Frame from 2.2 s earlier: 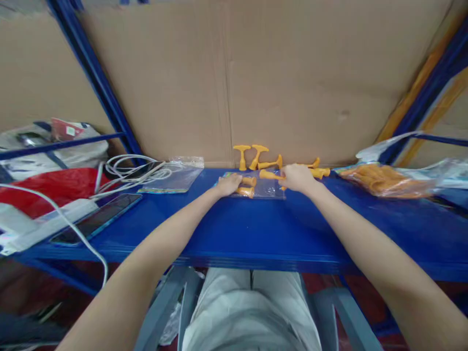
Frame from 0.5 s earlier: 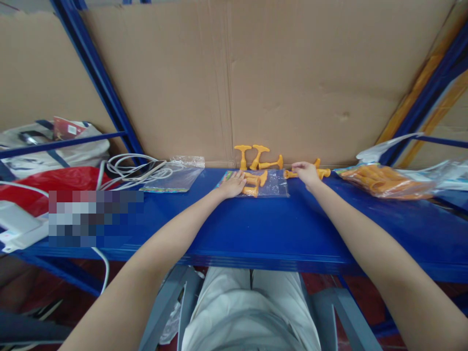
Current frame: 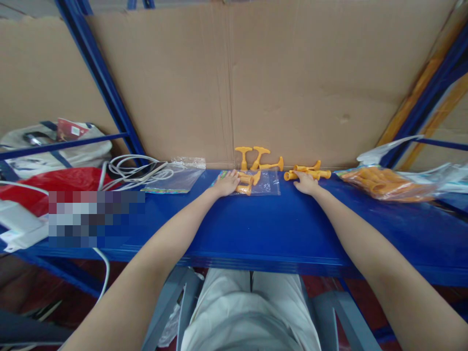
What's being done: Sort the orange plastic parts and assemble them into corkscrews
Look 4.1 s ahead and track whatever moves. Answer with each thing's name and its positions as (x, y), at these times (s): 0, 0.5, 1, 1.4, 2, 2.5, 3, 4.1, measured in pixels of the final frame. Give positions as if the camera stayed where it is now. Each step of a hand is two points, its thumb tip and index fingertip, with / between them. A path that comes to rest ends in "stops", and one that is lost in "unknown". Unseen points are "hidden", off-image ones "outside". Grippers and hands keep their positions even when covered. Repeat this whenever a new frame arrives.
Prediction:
orange T-shaped plastic part: (294, 175) (289, 180) (285, 174) (280, 171) (266, 181) (258, 182) (257, 184) (253, 180)
orange T-shaped plastic part: (313, 175) (313, 175) (313, 175) (313, 175) (313, 175) (313, 175) (313, 175) (303, 175)
right hand: (294, 182)/(290, 173) (290, 183)/(289, 181) (289, 176)/(289, 178) (285, 173)/(285, 175) (273, 182)/(270, 183) (269, 184)/(266, 184) (266, 188)/(263, 176) (306, 180)/(305, 175)

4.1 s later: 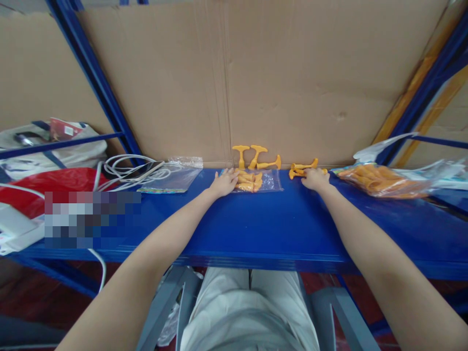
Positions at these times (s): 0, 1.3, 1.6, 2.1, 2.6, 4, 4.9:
orange T-shaped plastic part: (300, 174) (285, 183) (289, 188) (288, 177) (286, 164) (268, 180) (264, 184)
left hand: (236, 178)/(240, 173) (237, 178)/(239, 172) (237, 178)/(240, 173) (236, 178)/(239, 172) (237, 178)/(239, 172) (238, 176)/(241, 171) (249, 178)/(252, 176)
right hand: (303, 178)/(302, 173) (292, 182)/(283, 185) (288, 182)/(284, 188) (291, 181)/(288, 184) (297, 171)/(290, 169) (279, 183)/(269, 181) (274, 178)/(270, 176)

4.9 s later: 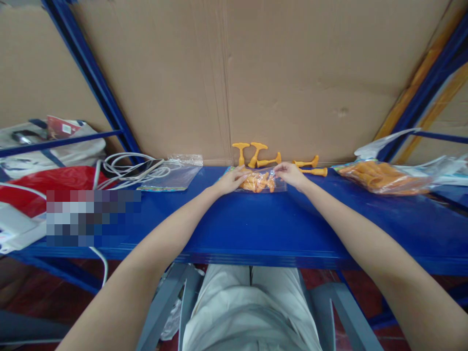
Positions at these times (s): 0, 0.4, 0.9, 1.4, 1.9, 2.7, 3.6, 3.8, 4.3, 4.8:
clear plastic bag of orange parts: (254, 181) (255, 181) (252, 182) (252, 182) (251, 187) (256, 190) (260, 192) (260, 191) (258, 196) (255, 195)
left hand: (249, 175)/(252, 174) (248, 175)/(251, 175) (249, 173)/(250, 173) (239, 174)/(243, 176) (241, 171)/(243, 172) (248, 173)/(245, 173) (244, 173)/(242, 172) (243, 172)/(241, 171) (241, 179)/(242, 175) (236, 175)/(244, 178)
right hand: (274, 176)/(271, 174) (267, 180)/(269, 177) (262, 185)/(264, 184) (264, 177)/(267, 182) (277, 169)/(281, 175) (274, 174)/(276, 172) (276, 171)/(278, 169) (276, 172)/(278, 170) (274, 179)/(274, 175) (276, 173)/(276, 180)

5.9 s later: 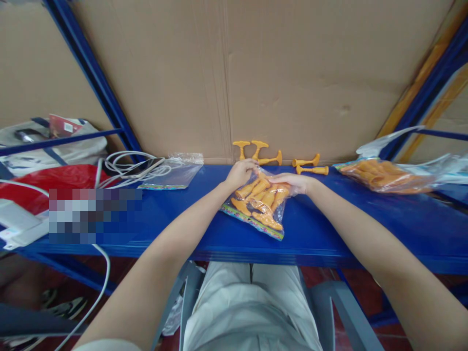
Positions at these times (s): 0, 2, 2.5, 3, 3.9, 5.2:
clear plastic bag of orange parts: (258, 202) hidden hidden hidden (380, 163) (380, 163)
clear plastic bag with colorful header: (173, 173) (173, 173) (173, 173) (173, 173) (177, 173) (219, 177)
left hand: (248, 170)/(256, 175) (233, 176)/(237, 178) (236, 178)/(240, 178) (236, 176)/(235, 174) (170, 169)/(150, 167) (224, 184)/(215, 188)

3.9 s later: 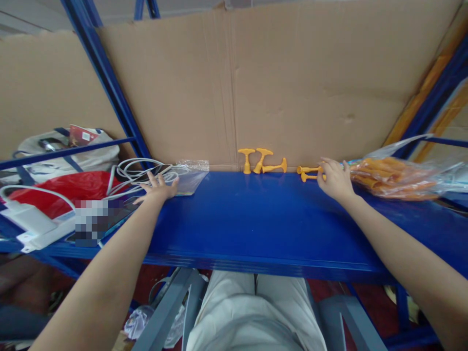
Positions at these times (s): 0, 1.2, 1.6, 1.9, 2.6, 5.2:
clear plastic bag with colorful header: (184, 179) (224, 183) (221, 184) (224, 185) (226, 184) (257, 184)
orange T-shaped plastic part: (314, 177) (314, 177) (314, 179) (315, 180) (284, 164) (261, 186)
left hand: (177, 176)/(159, 174) (229, 191)/(220, 194) (235, 178)/(228, 179) (240, 185)/(245, 181) (253, 187)/(254, 190) (249, 178)/(248, 182)
right hand: (319, 172)/(314, 164) (315, 181)/(318, 173) (318, 182)/(322, 174) (323, 184)/(326, 181) (293, 169)/(290, 166) (263, 188)/(267, 190)

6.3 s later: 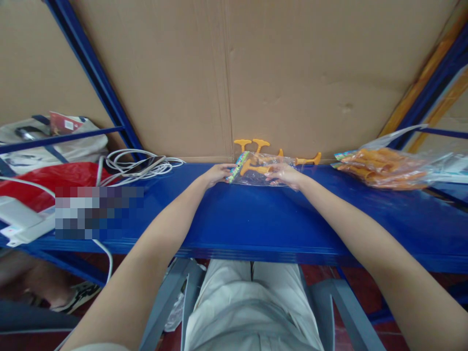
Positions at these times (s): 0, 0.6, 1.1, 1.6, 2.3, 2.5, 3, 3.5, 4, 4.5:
clear plastic bag with colorful header: (261, 171) (264, 171) (262, 171) (259, 174) (252, 177) stops
orange T-shaped plastic part: (255, 169) (249, 175) (247, 179) (244, 181) stops
left hand: (233, 176)/(238, 166) (241, 175)/(238, 167) (241, 177)/(241, 167) (239, 174)/(241, 167) (238, 170)/(243, 163) (239, 174)/(241, 171) (240, 174)/(242, 173) stops
right hand: (262, 176)/(261, 172) (261, 183)/(259, 175) (260, 186)/(260, 180) (258, 184)/(255, 181) (263, 176)/(261, 175) (270, 169)/(267, 170) (312, 165)/(310, 161) (296, 163)/(297, 157) (297, 164)/(299, 160) (309, 164)/(308, 160)

